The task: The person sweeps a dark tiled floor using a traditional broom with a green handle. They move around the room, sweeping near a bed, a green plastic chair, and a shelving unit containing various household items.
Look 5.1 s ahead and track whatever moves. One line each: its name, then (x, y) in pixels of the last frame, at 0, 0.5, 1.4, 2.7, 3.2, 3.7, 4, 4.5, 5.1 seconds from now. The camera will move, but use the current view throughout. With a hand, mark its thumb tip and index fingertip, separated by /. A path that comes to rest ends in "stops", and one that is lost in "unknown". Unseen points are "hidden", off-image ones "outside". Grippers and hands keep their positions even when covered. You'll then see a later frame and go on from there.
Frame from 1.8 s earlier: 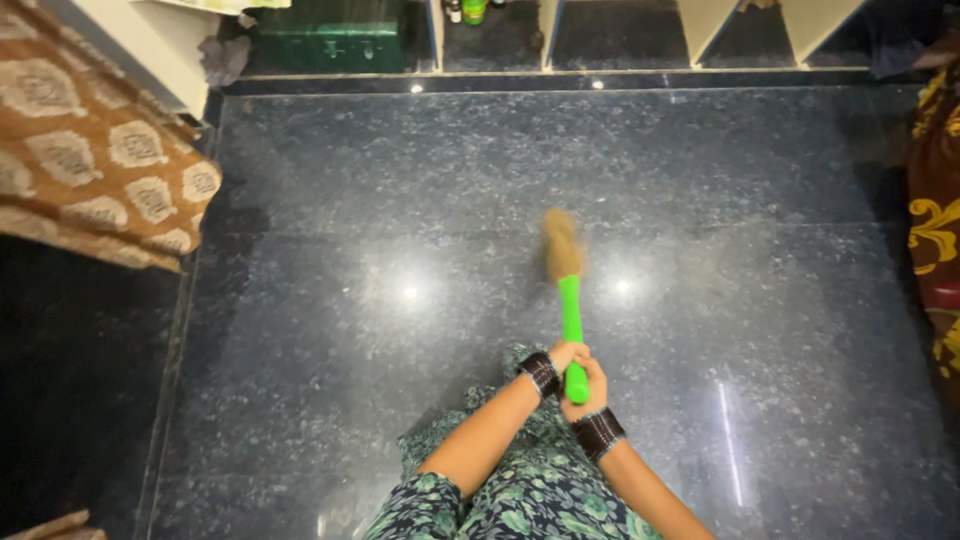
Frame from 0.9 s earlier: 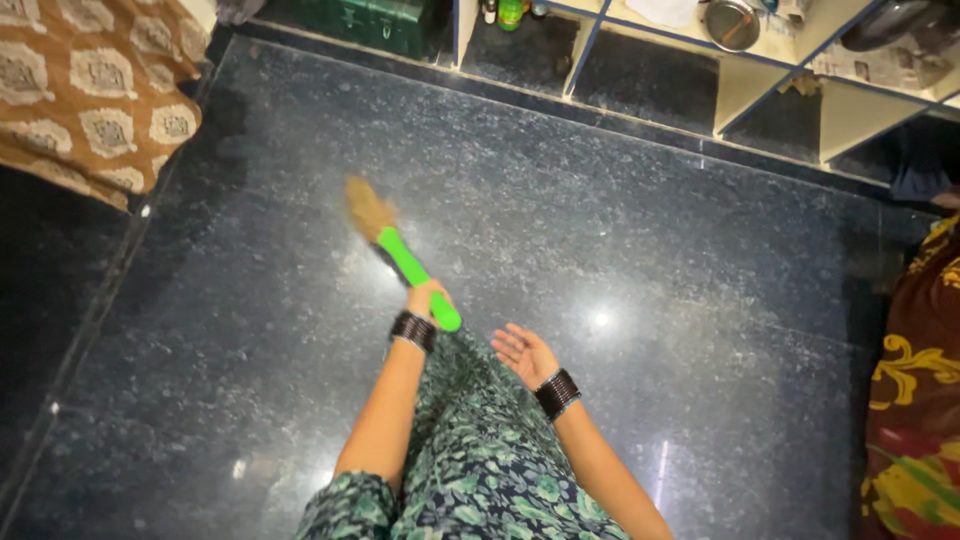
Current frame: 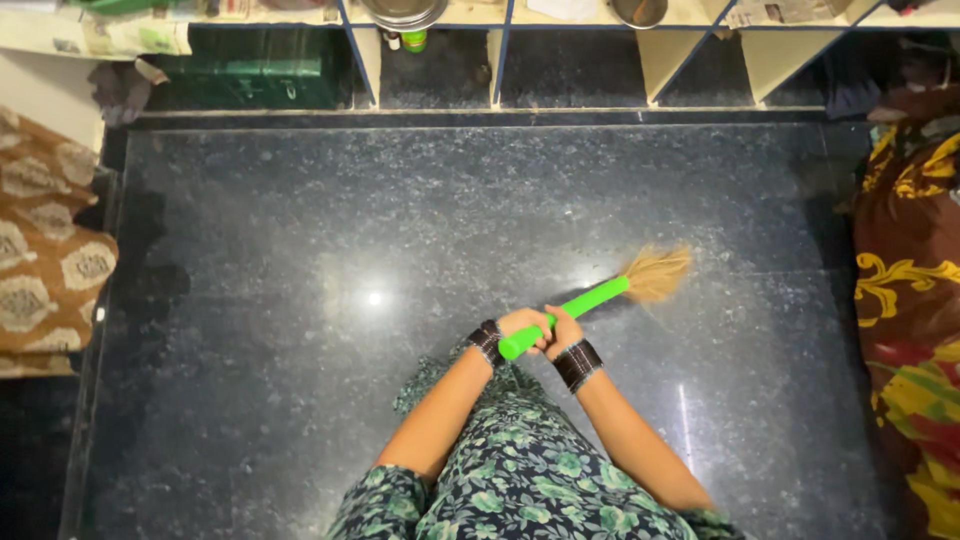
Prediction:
grass broom with green handle: (603, 293) (412, 240) (562, 226) (597, 40) outside outside outside outside outside
left hand: (548, 328)/(545, 332) (456, 290)/(449, 288) (509, 289)/(515, 281) (625, 114)/(621, 103) (628, 39)/(629, 32) outside (598, 18)/outside outside (684, 24)/outside
right hand: (545, 302)/(538, 313) (466, 290)/(454, 297) (498, 263)/(497, 267) (614, 98)/(603, 93) (619, 24)/(614, 20) outside outside outside outside

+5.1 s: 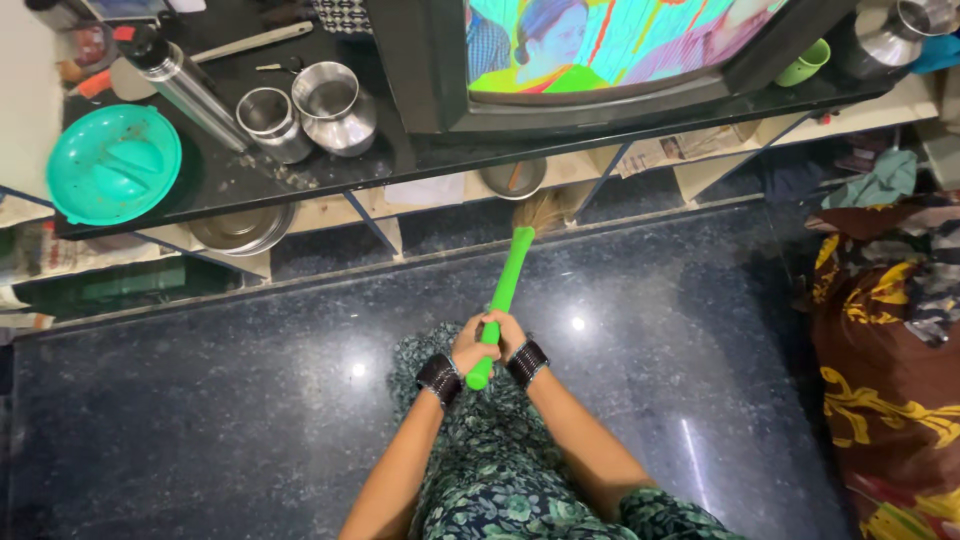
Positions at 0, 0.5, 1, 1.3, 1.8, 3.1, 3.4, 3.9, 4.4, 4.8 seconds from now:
grass broom with green handle: (516, 261) (515, 300) (467, 357) (477, 390) (373, 450) (486, 479) (322, 492) outside (466, 473) (525, 496)
left hand: (497, 351)/(489, 314) (475, 385)/(473, 351) (461, 449)/(454, 410) (430, 485)/(433, 447) (442, 502)/(431, 487) outside/(431, 523) outside/(364, 536) outside outside/(441, 518) (408, 531)/(422, 507)
right hand: (483, 313)/(480, 316) (473, 336)/(470, 340) (447, 395)/(444, 402) (436, 426)/(435, 433) (413, 467)/(410, 471) (440, 484)/(440, 488) (335, 528)/(333, 533) (321, 539)/outside (473, 484)/(472, 484) (469, 470)/(476, 476)

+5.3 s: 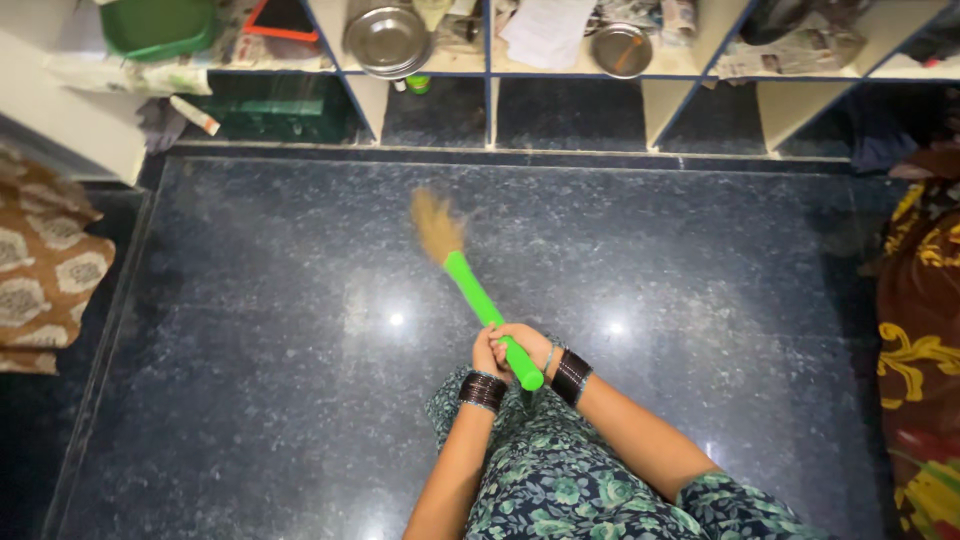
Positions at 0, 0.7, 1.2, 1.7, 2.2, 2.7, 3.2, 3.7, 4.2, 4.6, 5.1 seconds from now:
grass broom with green handle: (465, 279) (473, 319) (673, 274) (610, 255) (409, 317) (478, 272) (426, 270) (249, 344) (229, 354) (278, 266) (155, 261)
left hand: (488, 316)/(494, 330) (518, 316)/(526, 316) (592, 296)/(598, 296) (546, 292)/(557, 290) (463, 311)/(462, 319) (497, 305)/(499, 310) (388, 313)/(401, 304) (323, 348)/(334, 361) (302, 328)/(312, 338) (294, 319)/(291, 335) (212, 300)/(224, 303)
right hand: (492, 334)/(495, 337) (530, 307)/(525, 313) (674, 277)/(670, 276) (573, 277)/(578, 280) (465, 325)/(467, 325) (486, 313)/(486, 318) (379, 327)/(375, 326) (328, 373)/(333, 373) (294, 347)/(298, 351) (271, 342)/(272, 340) (181, 316)/(178, 315)

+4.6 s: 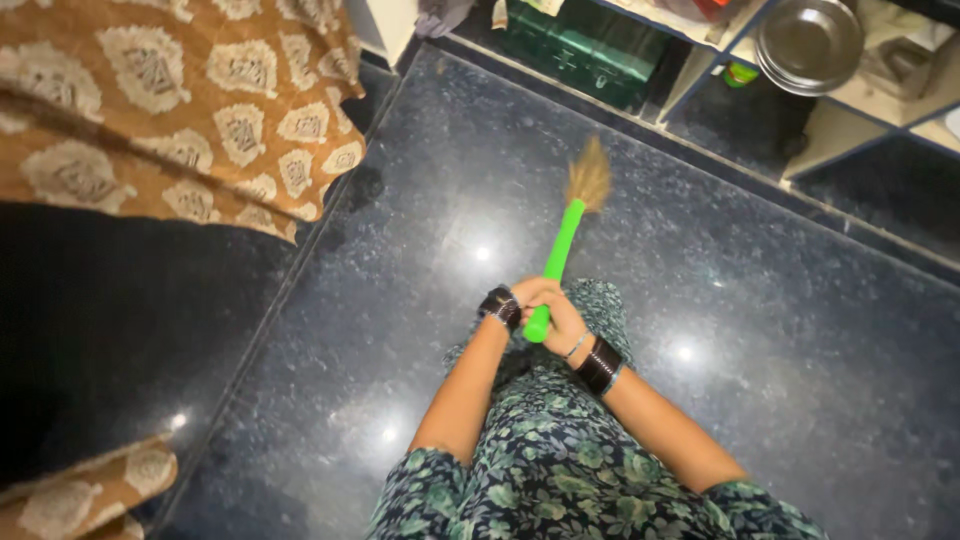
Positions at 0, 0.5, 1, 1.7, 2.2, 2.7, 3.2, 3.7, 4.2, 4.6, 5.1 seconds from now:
grass broom with green handle: (569, 228) (460, 171) (494, 164) (438, 139) (443, 176) (590, 241) (506, 186) (631, 272) (687, 293) (554, 237) (506, 303)
left hand: (556, 285)/(546, 300) (484, 228)/(489, 235) (502, 234)/(494, 236) (433, 208)/(432, 209) (480, 241)/(480, 241) (511, 253)/(513, 258) (554, 246)/(532, 257) (624, 266)/(630, 255) (626, 194)/(662, 227) (625, 282)/(629, 289) (548, 389)/(553, 396)
right hand: (532, 301)/(532, 300) (476, 243)/(469, 238) (538, 193)/(529, 196) (416, 185)/(411, 192) (452, 213)/(440, 226) (528, 234)/(520, 242) (542, 224)/(518, 233) (672, 287)/(671, 289) (629, 268)/(627, 271) (564, 268)/(554, 263) (527, 353)/(514, 348)

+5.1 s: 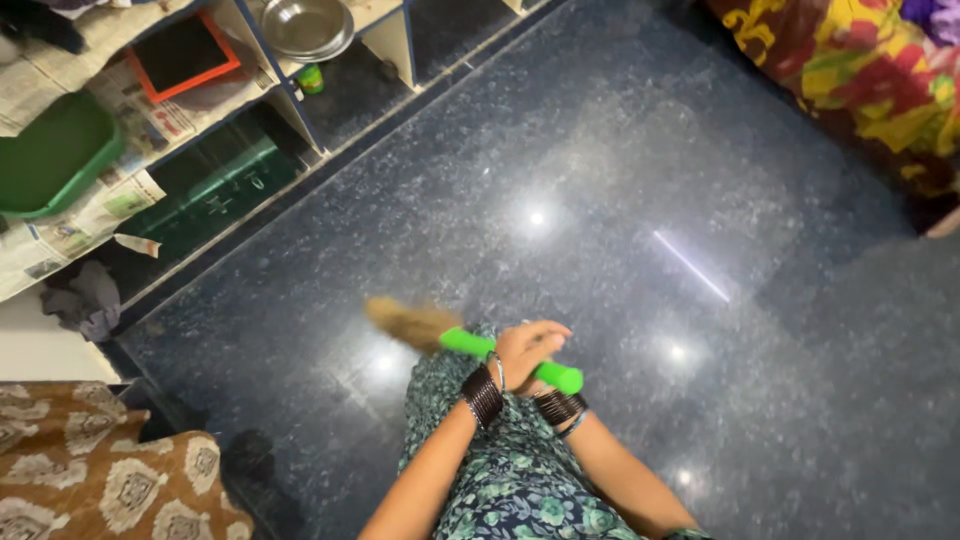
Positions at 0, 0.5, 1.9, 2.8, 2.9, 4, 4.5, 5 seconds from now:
grass broom with green handle: (465, 342) (627, 429) outside outside outside outside outside outside
left hand: (556, 340)/(564, 338) (557, 460)/(574, 478) outside outside outside outside outside outside
right hand: (518, 343)/(509, 353) (584, 410)/(575, 417) outside outside outside outside outside outside

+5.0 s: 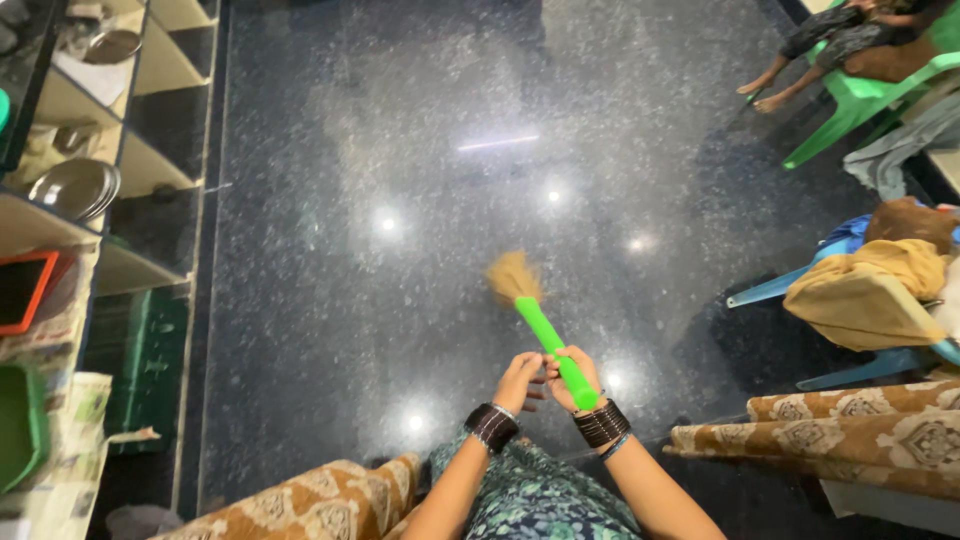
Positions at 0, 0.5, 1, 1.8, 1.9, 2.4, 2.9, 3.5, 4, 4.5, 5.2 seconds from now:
grass broom with green handle: (535, 320) (521, 396) (460, 340) (456, 422) (449, 403) (561, 360) (560, 389) (536, 321) (520, 397) (486, 341) (460, 386)
left hand: (537, 362)/(539, 363) (514, 374)/(521, 381) (504, 395)/(486, 372) (470, 409)/(471, 409) (484, 409)/(478, 403) (569, 397)/(568, 390) (558, 372)/(562, 375) (571, 370)/(545, 358) (512, 378)/(517, 382) (522, 373)/(512, 380) (489, 389)/(489, 402)
right hand: (561, 351)/(552, 353) (513, 377)/(507, 380) (496, 386)/(487, 391) (458, 415)/(448, 421) (471, 413)/(457, 417) (559, 389)/(546, 393) (550, 368)/(539, 376) (561, 361)/(558, 367) (511, 411)/(501, 402) (517, 373)/(513, 381) (484, 397)/(476, 410)

